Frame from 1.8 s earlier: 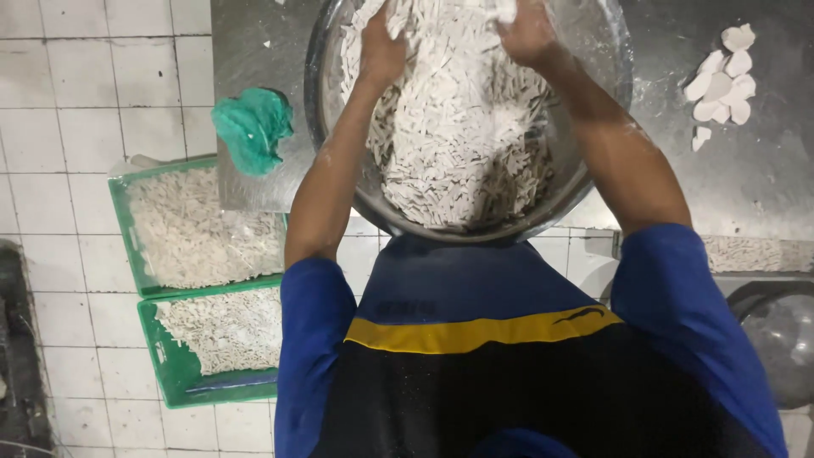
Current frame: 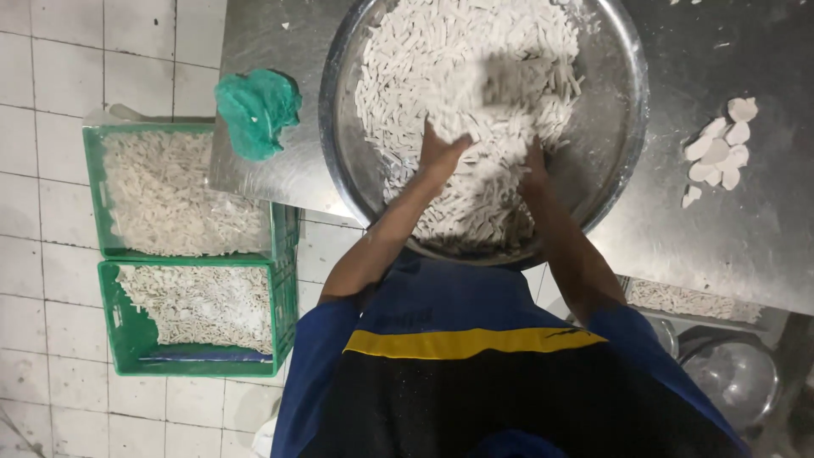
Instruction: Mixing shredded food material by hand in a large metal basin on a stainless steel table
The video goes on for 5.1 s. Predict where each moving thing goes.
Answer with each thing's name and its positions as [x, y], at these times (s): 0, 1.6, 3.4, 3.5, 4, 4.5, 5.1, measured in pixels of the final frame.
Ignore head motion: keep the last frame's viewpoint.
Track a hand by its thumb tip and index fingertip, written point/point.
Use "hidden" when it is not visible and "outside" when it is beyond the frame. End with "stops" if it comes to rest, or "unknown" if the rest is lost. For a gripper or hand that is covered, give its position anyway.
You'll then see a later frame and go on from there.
left hand: [474, 130]/[426, 121] [452, 110]/[423, 107] [409, 19]/[404, 34] [384, 34]/[387, 41] [419, 92]/[395, 62] [469, 62]/[467, 36] [455, 11]/outside
right hand: [523, 131]/[528, 128] [516, 123]/[512, 110] [560, 23]/[556, 40] [572, 17]/[570, 40] [519, 62]/[525, 63] [543, 43]/[531, 54] [538, 26]/outside

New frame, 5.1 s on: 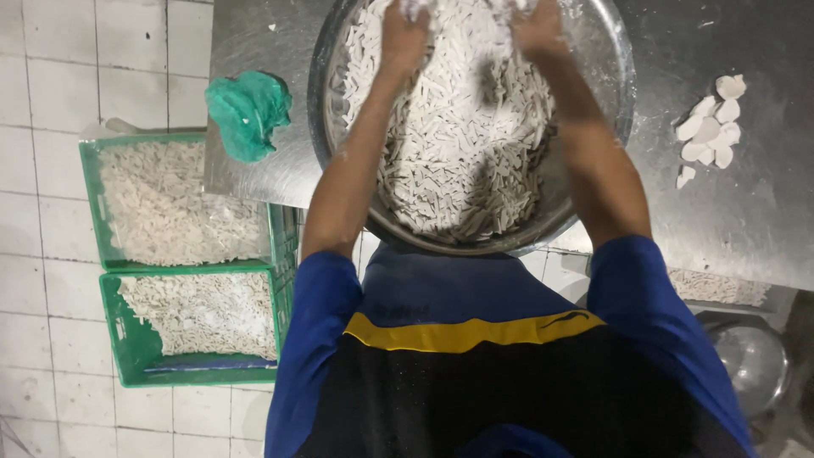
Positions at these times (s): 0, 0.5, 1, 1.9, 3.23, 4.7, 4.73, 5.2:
left hand: [425, 12]/outside [409, 116]/[399, 91] [414, 140]/[379, 142] [372, 76]/[345, 72] [443, 6]/[451, 10] [427, 131]/[404, 145] [427, 133]/[404, 148] [437, 92]/[394, 89]
right hand: [510, 23]/outside [472, 130]/[490, 104] [520, 132]/[519, 131] [536, 40]/[538, 47] [487, 30]/[486, 51] [512, 137]/[500, 145] [511, 134]/[501, 139] [509, 96]/[532, 70]

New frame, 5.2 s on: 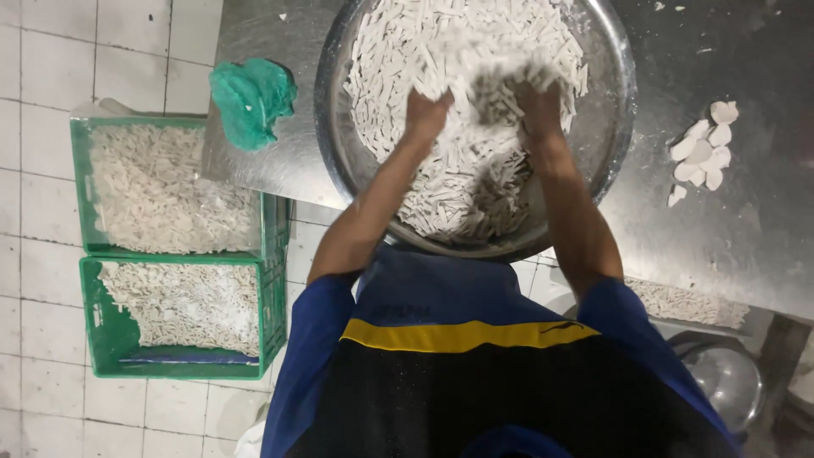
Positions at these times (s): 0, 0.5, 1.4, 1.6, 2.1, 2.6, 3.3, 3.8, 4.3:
left hand: [451, 93]/[408, 88] [385, 80]/[378, 35] [456, 180]/[446, 152] [449, 171]/[440, 148] [458, 89]/[448, 74] [438, 123]/[432, 104] [402, 62]/[388, 35] [421, 138]/[413, 109] [458, 147]/[456, 123]
right hand: [519, 105]/[545, 81] [543, 47]/[541, 32] [521, 61]/[509, 55] [495, 43]/[495, 28] [496, 73]/[491, 79] [461, 122]/[473, 110] [460, 109]/[469, 96] [504, 111]/[485, 96] [495, 135]/[497, 114]

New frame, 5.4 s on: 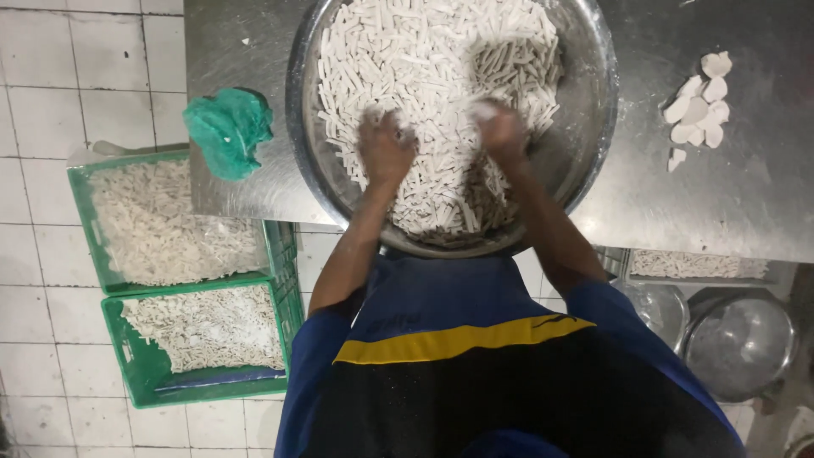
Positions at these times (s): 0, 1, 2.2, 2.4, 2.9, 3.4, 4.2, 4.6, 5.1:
left hand: [412, 129]/[397, 111] [402, 105]/[356, 88] [380, 118]/[401, 124] [408, 100]/[402, 87] [417, 99]/[391, 92] [440, 118]/[429, 98] [423, 104]/[410, 92] [413, 100]/[367, 75] [354, 90]/[355, 100]
right hand: [471, 110]/[490, 97] [461, 128]/[496, 94] [477, 79]/[470, 45] [483, 105]/[479, 56] [468, 104]/[487, 87] [440, 117]/[460, 94] [487, 100]/[494, 75] [518, 95]/[499, 72] [538, 69]/[537, 71]

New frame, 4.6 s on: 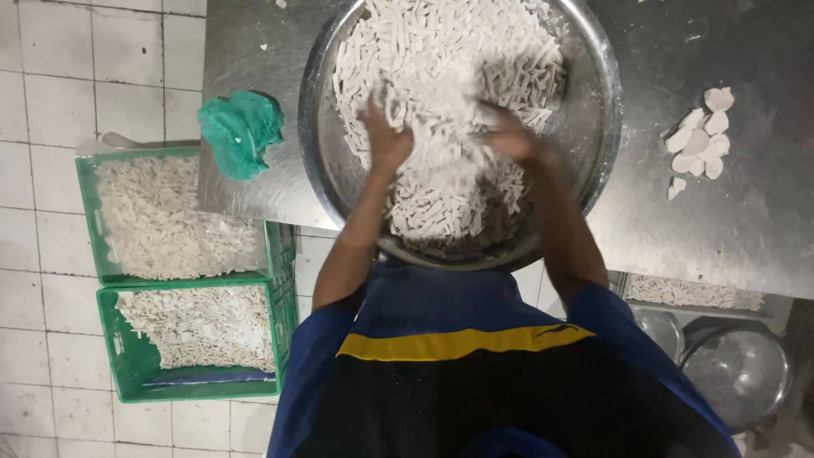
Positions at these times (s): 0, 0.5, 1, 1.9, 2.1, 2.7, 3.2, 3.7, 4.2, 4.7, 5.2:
left hand: [411, 119]/[367, 92] [355, 104]/[356, 113] [401, 49]/[432, 57] [403, 82]/[373, 48] [405, 85]/[365, 64] [429, 89]/[429, 96] [400, 75]/[391, 76] [411, 97]/[405, 118] [408, 100]/[438, 89] [424, 84]/[408, 74] [414, 137]/[381, 118]
right hand: [513, 119]/[497, 96] [536, 93]/[536, 95] [538, 79]/[528, 52] [520, 57]/[527, 47] [501, 105]/[500, 93] [522, 97]/[499, 86] [505, 46]/[494, 66] [516, 89]/[508, 128] [493, 101]/[463, 86] [485, 59]/[486, 77] [510, 134]/[526, 99]

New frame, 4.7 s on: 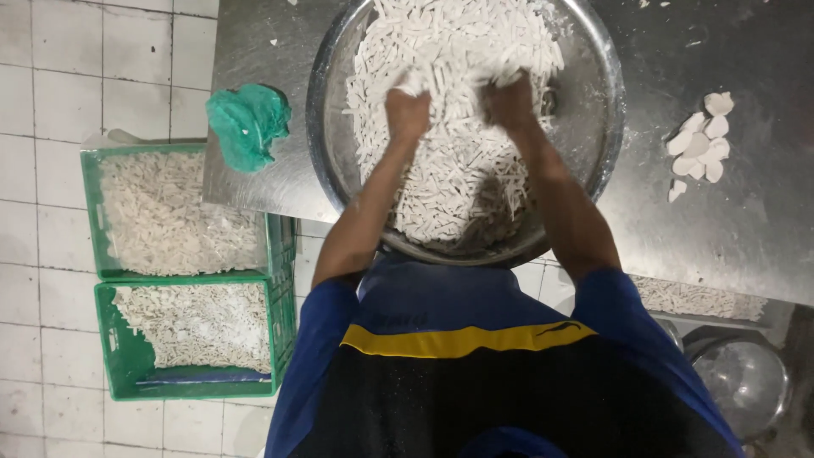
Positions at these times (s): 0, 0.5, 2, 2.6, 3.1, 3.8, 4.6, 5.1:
left hand: [425, 95]/[409, 85] [414, 147]/[382, 127] [443, 136]/[431, 116] [411, 108]/[401, 99] [435, 112]/[413, 130] [446, 93]/[435, 96] [409, 168]/[373, 138] [477, 153]/[441, 135]
right hand: [486, 72]/[486, 90] [509, 146]/[525, 112] [456, 112]/[462, 95] [517, 85]/[513, 77] [498, 147]/[493, 123] [503, 111]/[496, 102] [521, 128]/[537, 127] [485, 157]/[510, 141]

